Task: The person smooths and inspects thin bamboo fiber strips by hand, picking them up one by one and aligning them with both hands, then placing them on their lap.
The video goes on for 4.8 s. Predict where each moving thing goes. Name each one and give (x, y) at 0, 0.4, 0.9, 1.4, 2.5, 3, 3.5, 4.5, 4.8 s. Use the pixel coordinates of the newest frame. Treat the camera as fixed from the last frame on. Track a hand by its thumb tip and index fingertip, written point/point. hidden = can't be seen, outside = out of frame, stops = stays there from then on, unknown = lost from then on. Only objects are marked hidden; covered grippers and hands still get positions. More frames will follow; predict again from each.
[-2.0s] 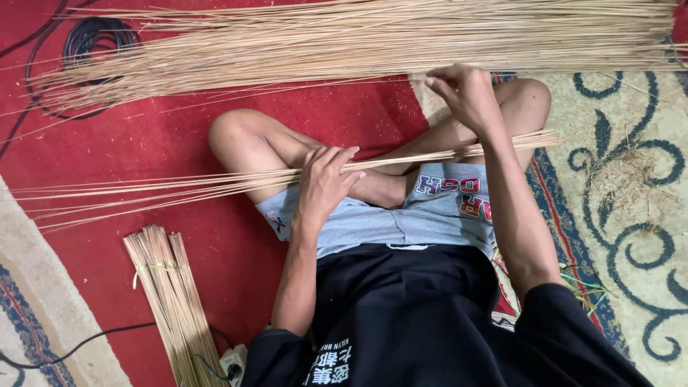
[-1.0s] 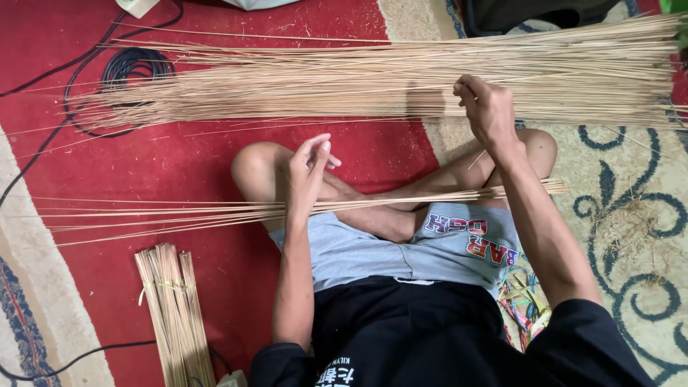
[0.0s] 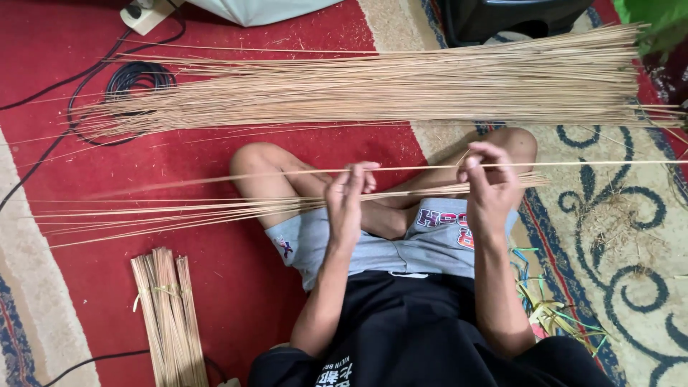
single thin bamboo strip: (414, 168) (443, 177) (502, 226) (450, 208) (514, 181) (445, 175) (419, 174) (417, 182) (406, 181)
left hand: (359, 166)/(376, 165) (376, 173)/(393, 174) (315, 170)/(334, 167) (381, 181)/(395, 183) (362, 181)/(367, 180) (371, 182)/(373, 184) (354, 187)/(349, 166) (355, 178)/(372, 177) (360, 178)/(379, 178)
right hand: (468, 157)/(472, 145) (447, 172)/(453, 165) (408, 195)/(409, 190) (406, 183)/(399, 181) (415, 172)/(411, 169) (377, 187)/(377, 188) (414, 167)/(411, 175) (406, 180)/(405, 181) (406, 182)/(404, 183)

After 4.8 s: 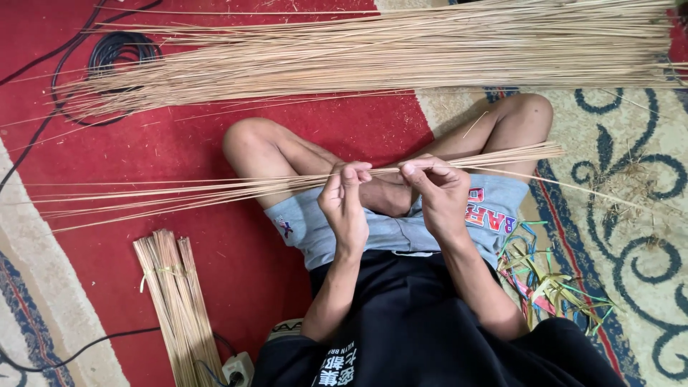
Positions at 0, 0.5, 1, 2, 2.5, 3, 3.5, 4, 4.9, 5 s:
single thin bamboo strip: (403, 167) (393, 166) (392, 171) (377, 175) (366, 176) (367, 172) (387, 172) (389, 173) (377, 178) (371, 179)
left hand: (352, 166)/(373, 165) (376, 166)/(387, 164) (385, 168)/(393, 168) (379, 176)/(388, 173) (372, 174)/(392, 172) (345, 170)/(365, 172) (371, 169)/(388, 173) (366, 168)/(385, 171) (381, 174)/(384, 176) (378, 172)/(382, 176)
right hand: (404, 167)/(402, 168) (411, 163)/(404, 164) (396, 171)/(392, 175) (398, 177)/(392, 178) (395, 178)/(388, 176) (400, 173)/(389, 191) (408, 172)/(400, 169) (404, 172)/(394, 169) (401, 176)/(396, 172) (398, 178)/(394, 175)

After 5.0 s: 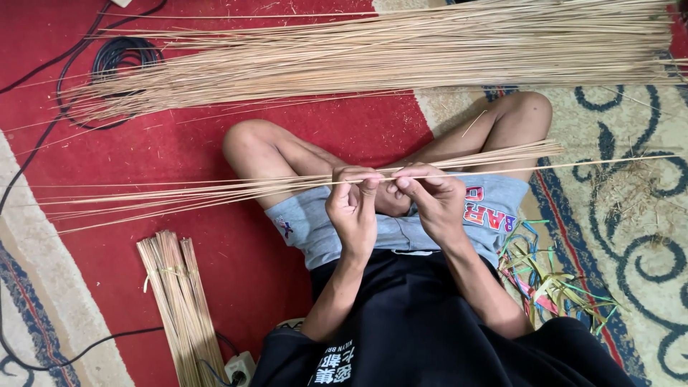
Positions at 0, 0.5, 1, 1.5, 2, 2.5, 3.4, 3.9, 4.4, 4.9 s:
single thin bamboo strip: (371, 181) (376, 181) (390, 188) (364, 192) (369, 183) (348, 194) (343, 180) (369, 179) stops
left hand: (378, 174)/(382, 177) (378, 172)/(386, 178) (404, 181)/(407, 183) (401, 180)/(404, 180) (382, 177)/(386, 179) (393, 181)/(398, 184) (361, 172)/(373, 178) (362, 172)/(379, 178) (368, 171)/(381, 178) (367, 175)/(382, 186)
right hand: (398, 180)/(393, 177) (390, 187)/(394, 178) (424, 172)/(416, 181) (412, 175)/(413, 184) (388, 187)/(391, 179) (420, 176)/(416, 176) (431, 168)/(419, 168) (425, 171)/(414, 172) (414, 178)/(409, 176) (409, 179)/(405, 176)

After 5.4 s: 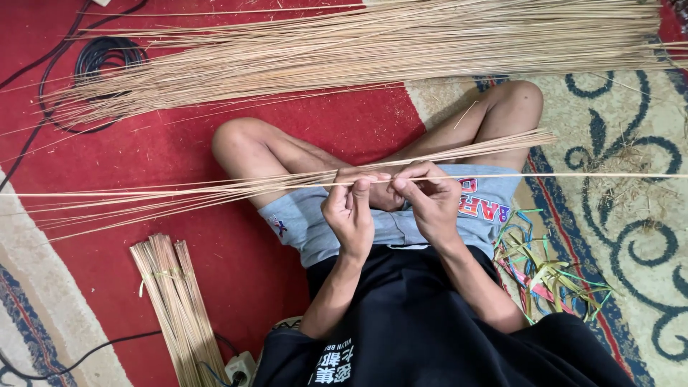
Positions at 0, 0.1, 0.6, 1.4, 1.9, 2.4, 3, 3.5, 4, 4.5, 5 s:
single thin bamboo strip: (360, 182) (355, 187) (355, 188) (356, 182) (357, 175) (359, 176) (355, 172) (335, 176) (323, 183) (312, 180) (317, 194)
left hand: (367, 174)/(380, 180) (371, 175)/(383, 180) (376, 176)/(387, 180) (374, 174)/(381, 180) (362, 169)/(375, 169) (360, 169)/(376, 173) (349, 169)/(361, 163) (343, 169)/(358, 164) (364, 170)/(373, 169) (351, 169)/(363, 168) (376, 175)/(384, 175)
right hand: (392, 180)/(397, 181) (401, 174)/(401, 181) (399, 177)/(401, 183) (406, 172)/(398, 173) (423, 163)/(411, 164) (419, 165)/(414, 155) (421, 164)/(416, 160) (429, 161)/(415, 164) (426, 162)/(419, 164) (414, 176)/(414, 163) (452, 154)/(434, 177)

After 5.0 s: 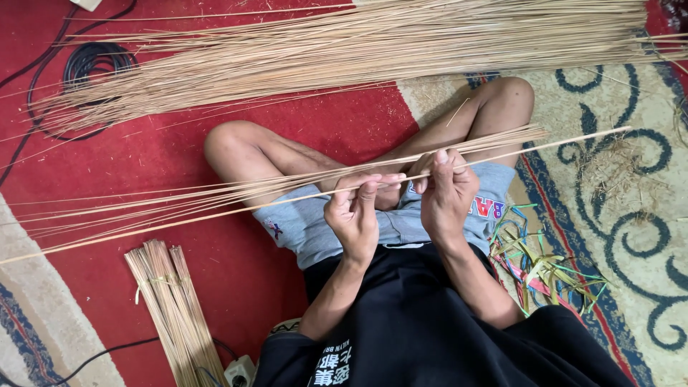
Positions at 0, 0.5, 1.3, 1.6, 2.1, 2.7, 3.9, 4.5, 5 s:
single thin bamboo strip: (312, 196) (316, 193) (305, 181) (305, 182) (309, 193) (323, 193) (314, 185) (322, 193) (310, 193)
right hand: (446, 154)/(429, 177) (440, 157)/(432, 176) (413, 175)/(408, 164) (413, 172)/(407, 166) (434, 157)/(428, 176) (440, 160)/(417, 177) (412, 180)/(405, 174) (422, 176)/(416, 176) (427, 168)/(419, 177)

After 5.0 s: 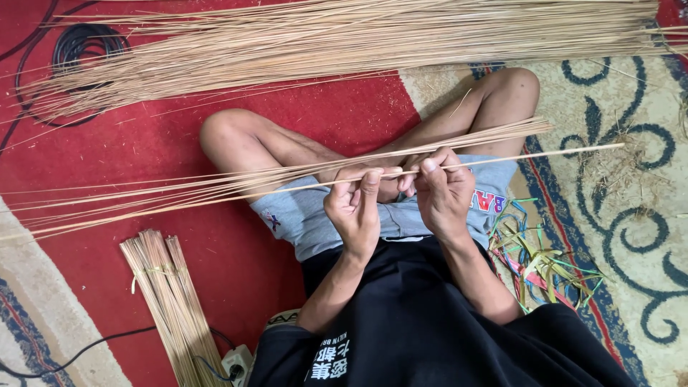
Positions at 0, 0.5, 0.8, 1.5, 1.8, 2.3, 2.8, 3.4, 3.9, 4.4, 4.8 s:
single thin bamboo strip: (306, 187) (320, 178) (304, 179) (320, 174) (301, 178) (310, 178) (308, 183) (308, 182) (294, 179) (293, 176) (279, 179)
left hand: (374, 169)/(380, 172) (368, 161)/(374, 165) (363, 162)/(368, 164) (362, 161)/(368, 165) (359, 161)/(368, 163) (367, 161)/(375, 169) (370, 163)/(375, 167) (366, 164)/(373, 167) (354, 159)/(363, 162) (341, 161)/(348, 163) (349, 161)/(346, 163)
right hand: (428, 162)/(419, 171) (400, 167)/(401, 165) (405, 173)/(404, 154) (392, 174)/(395, 167) (403, 173)/(402, 155) (435, 159)/(407, 168) (446, 164)/(406, 168) (402, 169)/(402, 161) (413, 162)/(409, 159) (419, 154)/(410, 150) (402, 165)/(397, 161)

